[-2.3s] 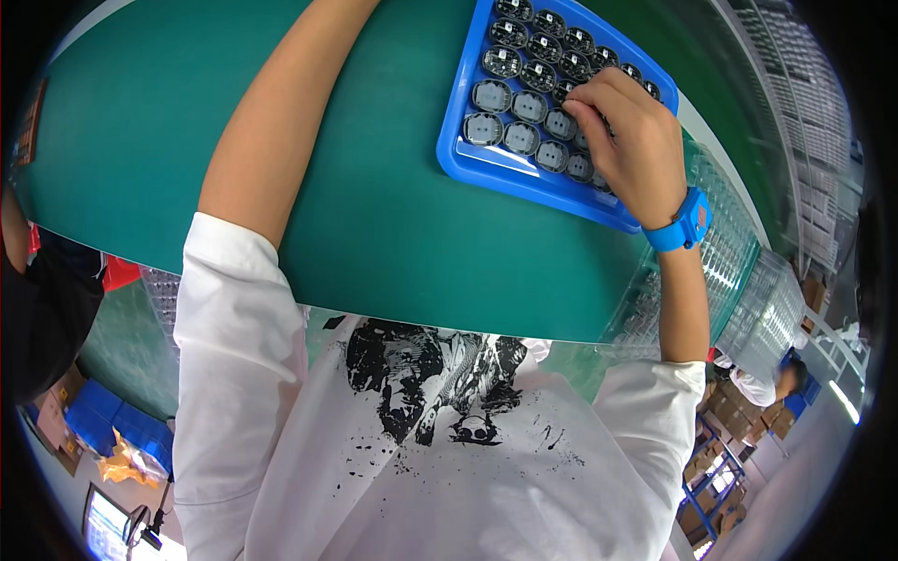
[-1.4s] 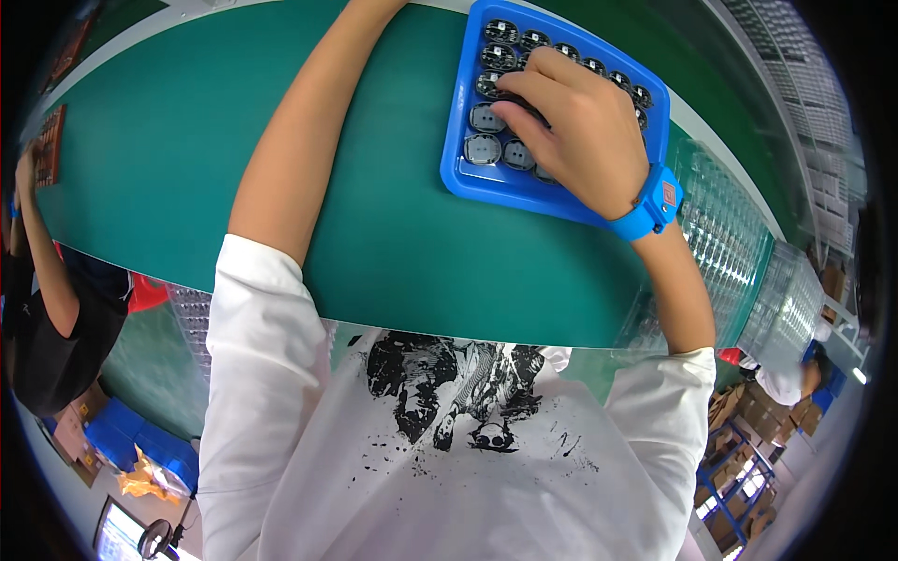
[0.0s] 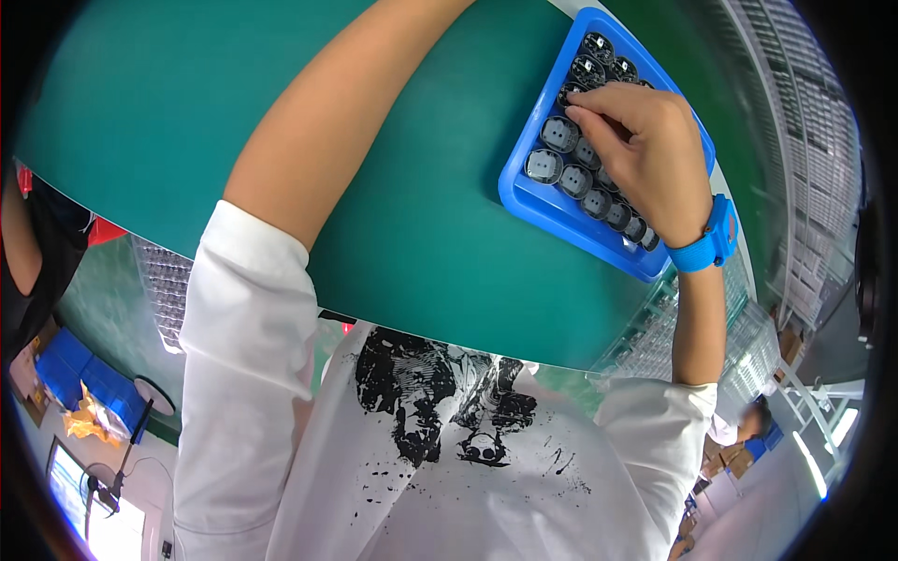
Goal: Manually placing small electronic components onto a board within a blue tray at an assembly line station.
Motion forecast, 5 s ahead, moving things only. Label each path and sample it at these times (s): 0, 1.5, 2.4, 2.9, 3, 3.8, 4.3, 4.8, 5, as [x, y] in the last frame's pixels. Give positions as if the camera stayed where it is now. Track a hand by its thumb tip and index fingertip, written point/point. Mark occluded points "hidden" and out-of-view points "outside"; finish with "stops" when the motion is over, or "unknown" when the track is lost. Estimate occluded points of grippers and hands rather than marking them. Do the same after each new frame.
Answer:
small round black circuit board: [572, 95] hidden hidden hidden hidden hidden hidden [594, 121] [577, 110]
right hand: [580, 113]/[578, 101] [623, 198]/[631, 192] [610, 175]/[616, 167] [610, 184]/[615, 177] [611, 189]/[619, 182] [608, 198]/[613, 191] [608, 194]/[616, 197] [618, 140]/[610, 130] [600, 136]/[594, 121]

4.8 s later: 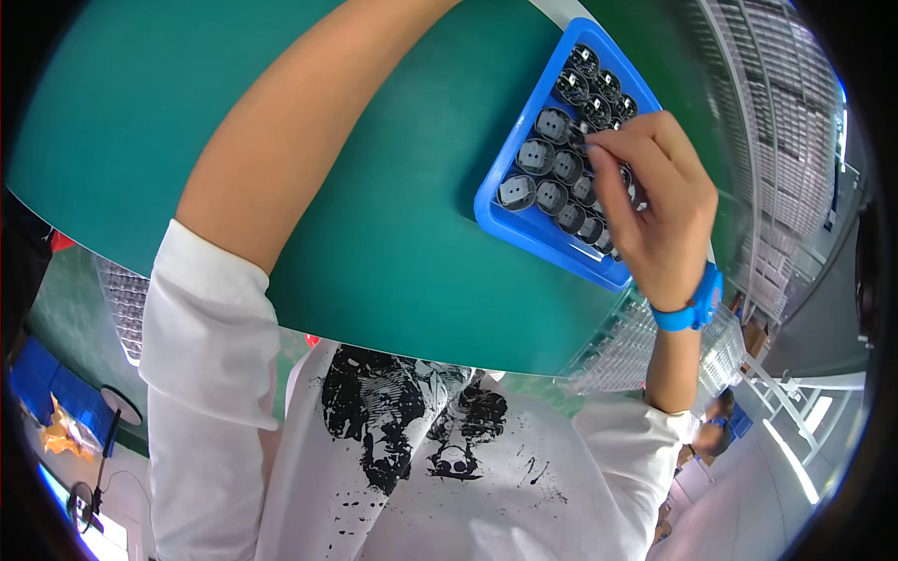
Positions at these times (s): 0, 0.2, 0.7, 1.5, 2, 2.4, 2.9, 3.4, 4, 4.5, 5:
small round black circuit board: [578, 137] [560, 124] [558, 122] [574, 111] stops
right hand: [599, 156]/[593, 147] [580, 151]/[576, 136] [575, 145]/[571, 130] [562, 180]/[562, 165] [540, 208]/[542, 189] [534, 204]/[545, 188] [584, 219]/[598, 216] [605, 344]/[660, 322] [570, 331]/[626, 298] [680, 338]/[696, 325] [689, 314]/[692, 307]

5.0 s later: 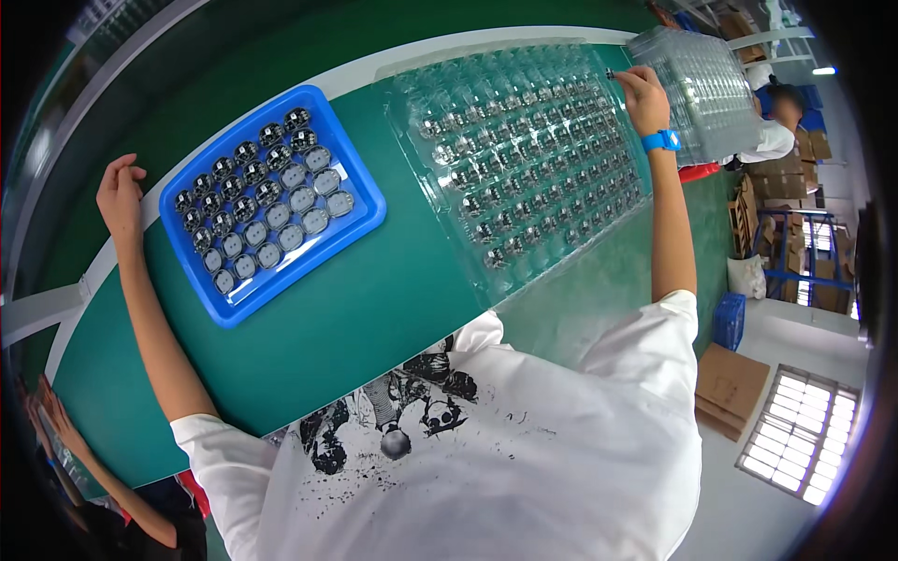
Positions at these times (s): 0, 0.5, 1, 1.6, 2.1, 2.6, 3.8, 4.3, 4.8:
small round black circuit board: hidden [598, 87] [449, 94] [302, 170] [298, 173] [290, 177] stops
small round black circuit board: [612, 74] hidden hidden hidden hidden [337, 141] hidden [322, 156] [322, 156]
left hand: [124, 168]/[133, 156] [125, 166]/[134, 154] [133, 158]/[142, 144] [143, 153]/[153, 147] [137, 149]/[147, 142] [135, 151]/[146, 142] [135, 151]/[145, 142] [122, 151]/[129, 170] [125, 150]/[128, 176]
right hand: [615, 88]/[609, 80] [602, 92]/[597, 84] [475, 98]/[464, 87] [329, 167]/[321, 162] [323, 171]/[312, 163] [353, 146]/[342, 138] [323, 168]/[317, 163] [412, 111]/[436, 113] [597, 95]/[592, 86]

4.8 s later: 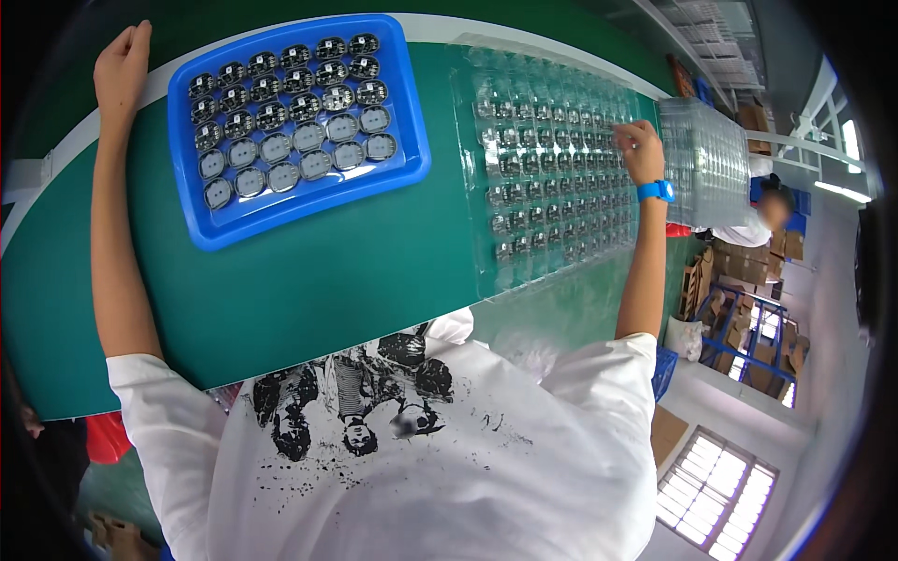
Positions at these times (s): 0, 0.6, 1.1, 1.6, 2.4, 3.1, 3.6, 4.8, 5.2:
small round black circuit board: hidden [607, 125] [535, 84] [224, 161] [223, 163] [213, 168] stops
small round black circuit board: hidden hidden hidden hidden hidden [260, 134] [258, 148] hidden [243, 157]
left hand: [146, 23]/[135, 54] [145, 22]/[141, 50] [147, 19]/[137, 54] [170, 9]/[163, 34] outside/[182, 12] outside/[182, 13] outside/[180, 12] outside/[185, 12] [162, 13]/[155, 44]
right hand: [617, 134]/[615, 125] [610, 133]/[608, 124] [557, 101]/[547, 86] [258, 162]/[247, 157] [255, 153]/[251, 146] [290, 134]/[284, 128] [286, 147]/[286, 141] [253, 165]/[254, 160] [316, 134]/[329, 129]

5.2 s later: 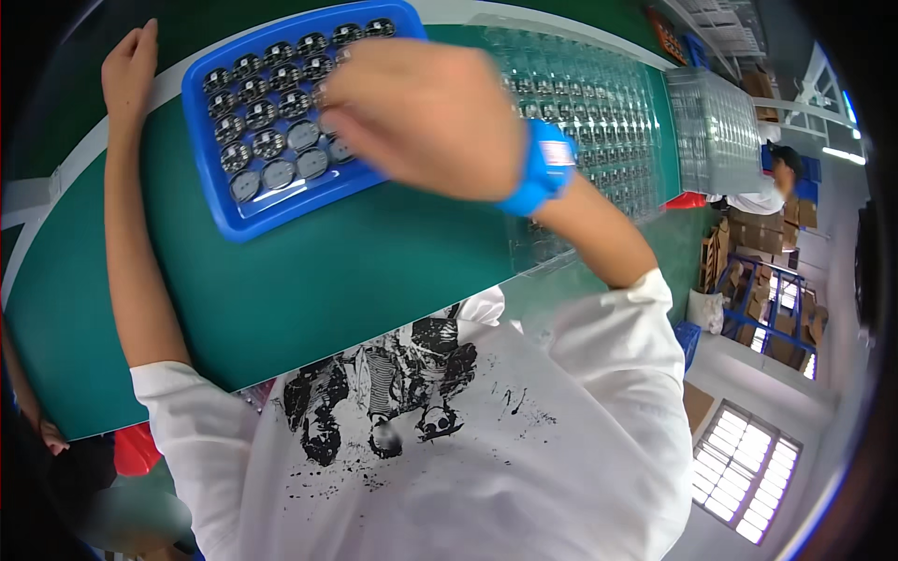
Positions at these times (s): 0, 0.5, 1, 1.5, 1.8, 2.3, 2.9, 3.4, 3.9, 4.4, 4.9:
small round black circuit board: hidden hidden hidden [602, 94] [564, 74] [305, 129] [306, 131] [304, 134] stops
left hand: [154, 21]/[150, 52] [141, 25]/[139, 56] [132, 36]/[131, 64] [141, 28]/[138, 60] [151, 18]/[144, 48] [164, 9]/[158, 36] [168, 5]/[165, 29] stops
right hand: [333, 118]/[347, 111] [612, 103]/[607, 92] [601, 100]/[599, 93] [611, 99]/[609, 93] [585, 86]/[579, 71] [346, 136]/[334, 125] [347, 130]/[332, 126] [338, 136]/[324, 127] [376, 119]/[373, 110] [372, 117]/[363, 111] [377, 124]/[365, 113]

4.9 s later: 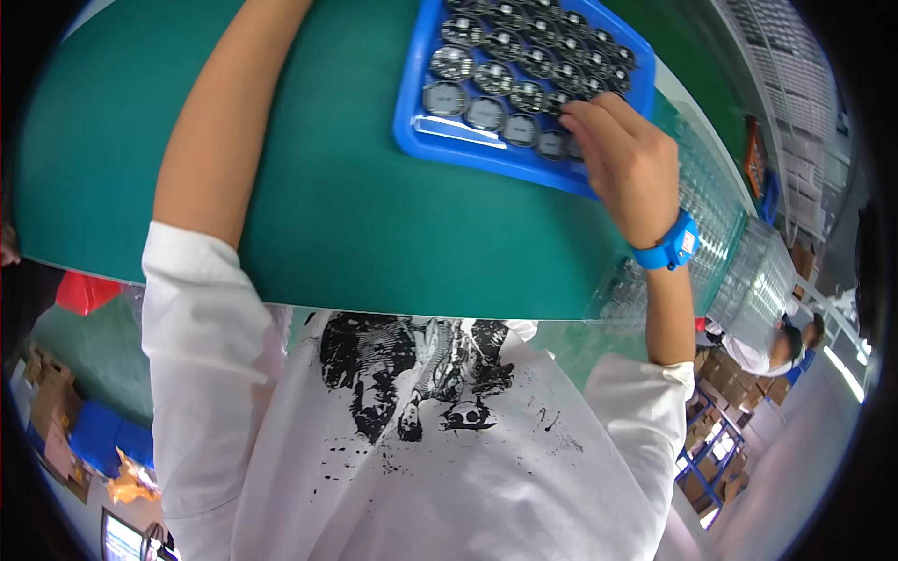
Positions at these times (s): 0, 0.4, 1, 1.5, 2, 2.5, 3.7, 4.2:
small round black circuit board: hidden hidden hidden [697, 195] [603, 118] [581, 114] stops
right hand: [570, 125]/[570, 110] [724, 179]/[725, 164] [705, 198]/[706, 190] [700, 203]/[701, 194] [616, 142]/[615, 130] [594, 131]/[594, 121] [610, 142]/[611, 133] [618, 147]/[623, 123]

